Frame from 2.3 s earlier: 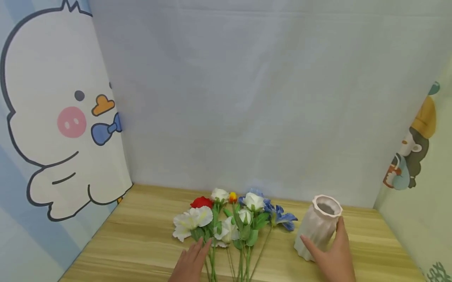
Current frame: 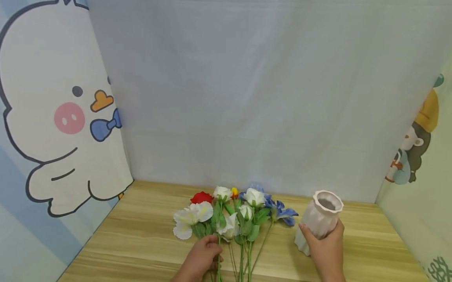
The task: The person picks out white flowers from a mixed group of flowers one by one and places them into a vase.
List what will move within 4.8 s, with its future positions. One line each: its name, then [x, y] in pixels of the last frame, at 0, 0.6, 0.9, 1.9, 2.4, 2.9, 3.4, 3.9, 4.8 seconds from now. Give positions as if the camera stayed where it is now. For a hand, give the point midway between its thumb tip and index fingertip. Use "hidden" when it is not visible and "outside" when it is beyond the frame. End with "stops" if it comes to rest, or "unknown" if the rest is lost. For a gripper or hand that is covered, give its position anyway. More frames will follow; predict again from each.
white rose with leafy stem: [222, 193] [221, 193] [220, 194] [191, 179] [213, 157] [232, 147] [228, 128] [210, 128] [226, 122]
left hand: [217, 237] [221, 235] [220, 232] [227, 224] [236, 205] [250, 199] [250, 177] [252, 158] [274, 157]

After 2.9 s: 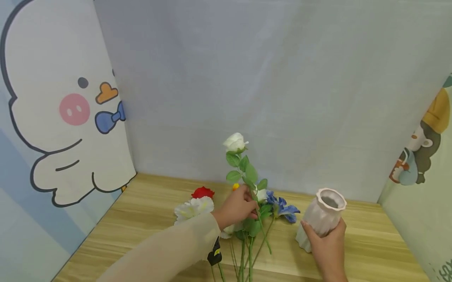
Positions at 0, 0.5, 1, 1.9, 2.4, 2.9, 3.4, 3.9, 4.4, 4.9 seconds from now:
white rose with leafy stem: [235, 143] [232, 124] [214, 124] [230, 119] [243, 123] [247, 123] [255, 127] [264, 124] [273, 123] [286, 126]
left hand: [252, 196] [252, 174] [256, 155] [278, 155] [288, 165] [292, 167] [299, 171] [303, 174] [307, 175] [307, 174]

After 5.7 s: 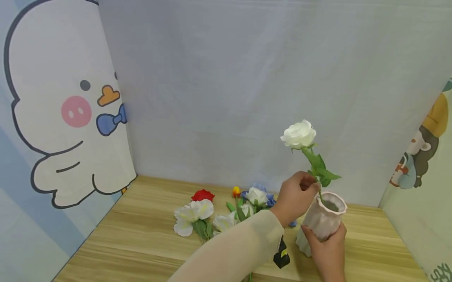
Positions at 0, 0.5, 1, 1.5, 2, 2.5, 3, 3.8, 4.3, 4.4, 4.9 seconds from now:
white rose with leafy stem: [299, 136] [316, 156] stops
white and yellow iris: [224, 222] [224, 222] [224, 222] [224, 222] [224, 222] [224, 222] [224, 222] [224, 222] [229, 221] [230, 220] [235, 212]
left hand: [310, 181] [309, 192] [299, 190] [284, 215] [252, 217] [240, 222] [232, 228] [230, 248] [226, 248] [227, 248] [234, 241]

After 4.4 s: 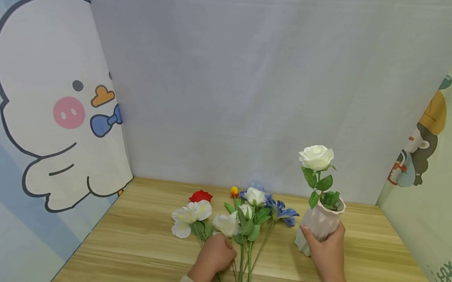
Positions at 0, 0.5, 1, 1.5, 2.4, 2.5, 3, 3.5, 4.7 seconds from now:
white and yellow iris: [227, 224] [233, 216] [234, 210] [229, 202] [233, 192] [236, 191] [244, 184] [257, 172] [293, 163]
left hand: [225, 249] [233, 242] [235, 234] [236, 224] [245, 214] [246, 213] [261, 203] [281, 194] [306, 174]

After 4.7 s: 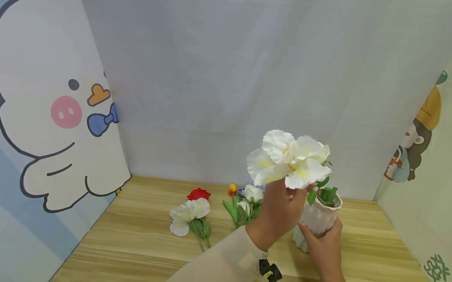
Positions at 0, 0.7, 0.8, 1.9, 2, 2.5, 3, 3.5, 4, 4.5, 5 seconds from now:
white and yellow iris: [288, 160] [295, 171] [295, 173] [318, 180] [322, 182] [335, 190] [338, 198] stops
left hand: [302, 171] [307, 182] [309, 179] [311, 192] [312, 192] [319, 193] [314, 203] [300, 203] [271, 201] [229, 212] [206, 220]

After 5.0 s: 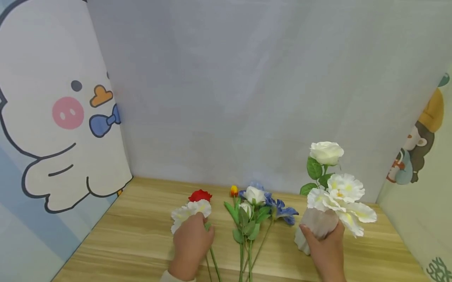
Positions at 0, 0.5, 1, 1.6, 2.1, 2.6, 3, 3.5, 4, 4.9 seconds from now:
white and yellow iris: [191, 211] [191, 211] [190, 212] [193, 208] [203, 199] [202, 196] [203, 194] [218, 197] [218, 203] [239, 181]
left hand: [208, 221] [200, 225] [198, 233] [201, 229] [203, 220] [208, 218] [211, 213] [226, 217] [236, 214] [257, 191]

